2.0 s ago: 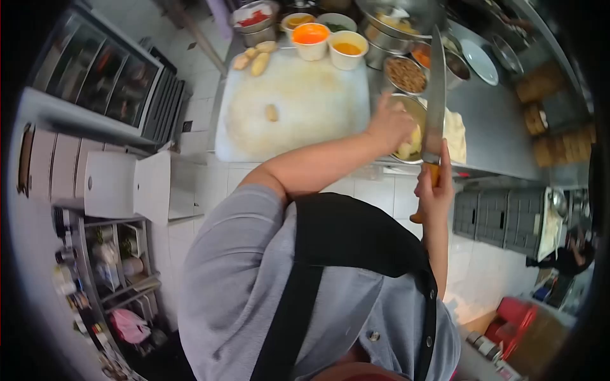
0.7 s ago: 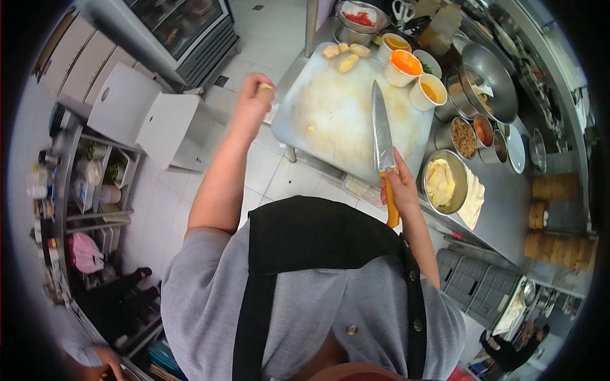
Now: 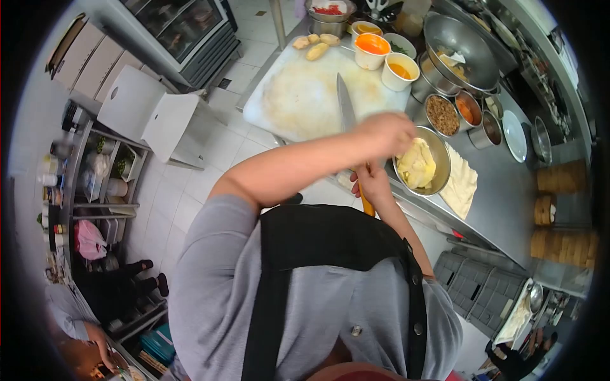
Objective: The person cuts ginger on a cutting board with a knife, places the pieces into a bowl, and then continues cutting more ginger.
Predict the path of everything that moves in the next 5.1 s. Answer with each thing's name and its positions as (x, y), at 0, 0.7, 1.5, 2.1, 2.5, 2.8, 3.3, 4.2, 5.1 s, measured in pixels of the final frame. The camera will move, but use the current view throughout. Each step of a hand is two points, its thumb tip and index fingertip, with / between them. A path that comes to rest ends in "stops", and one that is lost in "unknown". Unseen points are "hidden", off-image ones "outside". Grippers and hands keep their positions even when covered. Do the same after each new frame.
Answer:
large knife with yellow handle: (349, 122) (312, 161) (348, 112) (355, 105) (356, 109) (343, 105) stops
left hand: (404, 145)/(411, 138) (428, 269)/(459, 214) (318, 337)/(374, 332) (325, 104)/(325, 98) (327, 107)/(315, 90) (319, 130)/(302, 108) (252, 250)/(256, 241) (244, 212)/(246, 212) (253, 211)/(250, 210)
right hand: (357, 166)/(363, 146) (312, 165)/(309, 139) (350, 139)/(356, 112) (360, 141)/(363, 119) (351, 154)/(354, 130) (315, 188)/(304, 174) (252, 258)/(240, 254) outside outside

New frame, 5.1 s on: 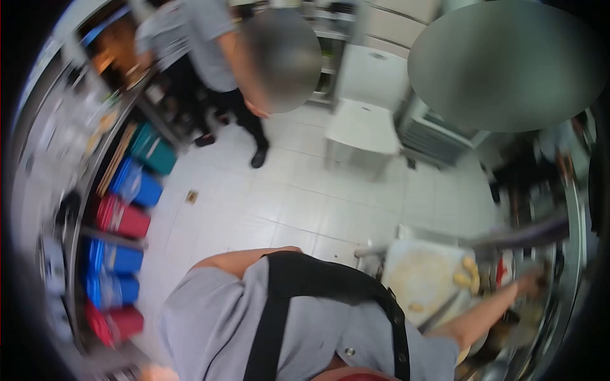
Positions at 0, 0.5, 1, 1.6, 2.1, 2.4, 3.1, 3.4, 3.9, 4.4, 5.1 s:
left hand: (307, 261)/(305, 253) (216, 260)/(237, 253) (166, 268)/(176, 260) (165, 237)/(175, 235) (152, 168)/(161, 165) (156, 148)/(161, 156) (139, 133)/(137, 141) (130, 146)/(124, 148) (118, 122)/(122, 124) (121, 111)/(126, 111) (160, 156)/(165, 162)
right hand: (531, 265)/(540, 268) (367, 183)/(368, 174) (198, 273)/(200, 275) (155, 227)/(153, 233) (168, 163)/(173, 172) (168, 150)/(176, 152) (134, 106)/(140, 106) (125, 118)/(128, 117) (117, 114)/(121, 113) (122, 120)/(125, 120) (155, 173)/(157, 172)

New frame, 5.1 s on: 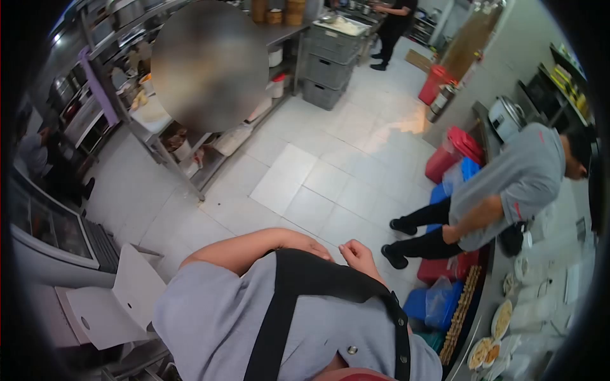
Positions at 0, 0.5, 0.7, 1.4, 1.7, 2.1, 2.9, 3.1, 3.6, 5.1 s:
left hand: (326, 261)/(327, 263) (272, 176)/(283, 181) (266, 138)/(277, 142) (217, 102)/(219, 101) (168, 95)/(171, 89) (169, 99)/(170, 96) (174, 92)/(174, 97) stops
right hand: (341, 247)/(343, 252) (287, 165)/(286, 170) (284, 136)/(285, 142) (225, 93)/(224, 93) (194, 82)/(190, 77) (192, 84)/(186, 81) (206, 86)/(199, 80) (210, 88)/(200, 82) (200, 86)/(191, 80) (208, 85)/(197, 79)

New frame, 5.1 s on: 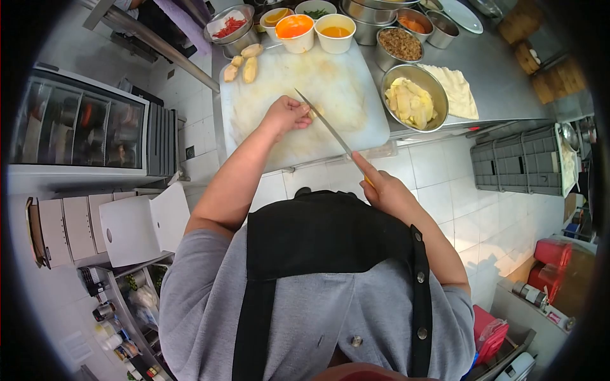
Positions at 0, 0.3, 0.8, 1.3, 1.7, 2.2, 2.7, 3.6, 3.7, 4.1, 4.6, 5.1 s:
large knife with yellow handle: (337, 139) (328, 128) (332, 130) (334, 134) (336, 137) (332, 136) (335, 139) (334, 139) (335, 139) (333, 138) (325, 128) (335, 139)
right hand: (365, 186)/(357, 153) (350, 168)/(343, 135) (358, 174)/(349, 141) (359, 176)/(351, 144) (367, 184)/(359, 151) (357, 176)/(349, 144) (366, 189)/(358, 153) (363, 184)/(355, 151) (362, 183)/(357, 150) (365, 188)/(358, 153) (351, 168)/(343, 137) (360, 180)/(355, 148)

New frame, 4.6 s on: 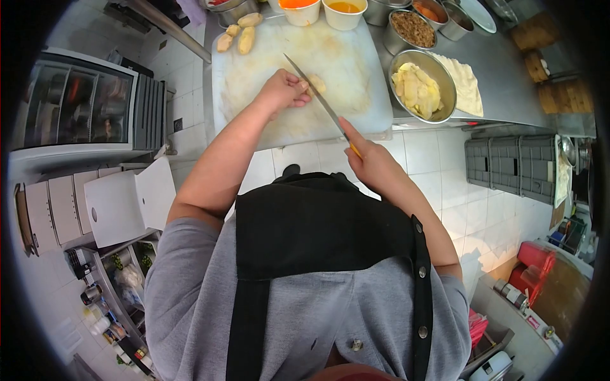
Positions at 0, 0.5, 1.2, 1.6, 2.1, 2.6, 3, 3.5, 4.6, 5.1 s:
large knife with yellow handle: (328, 109) (337, 120) (338, 122) (324, 106) (336, 117) (338, 121) (331, 113) stops
right hand: (350, 154)/(344, 119) (359, 167)/(357, 133) (363, 174)/(359, 137) (347, 149)/(341, 116) (358, 166)/(356, 130) (363, 174)/(360, 137) (356, 162)/(352, 125) (353, 161)/(347, 125) (350, 163)/(345, 128) (352, 164)/(350, 129)

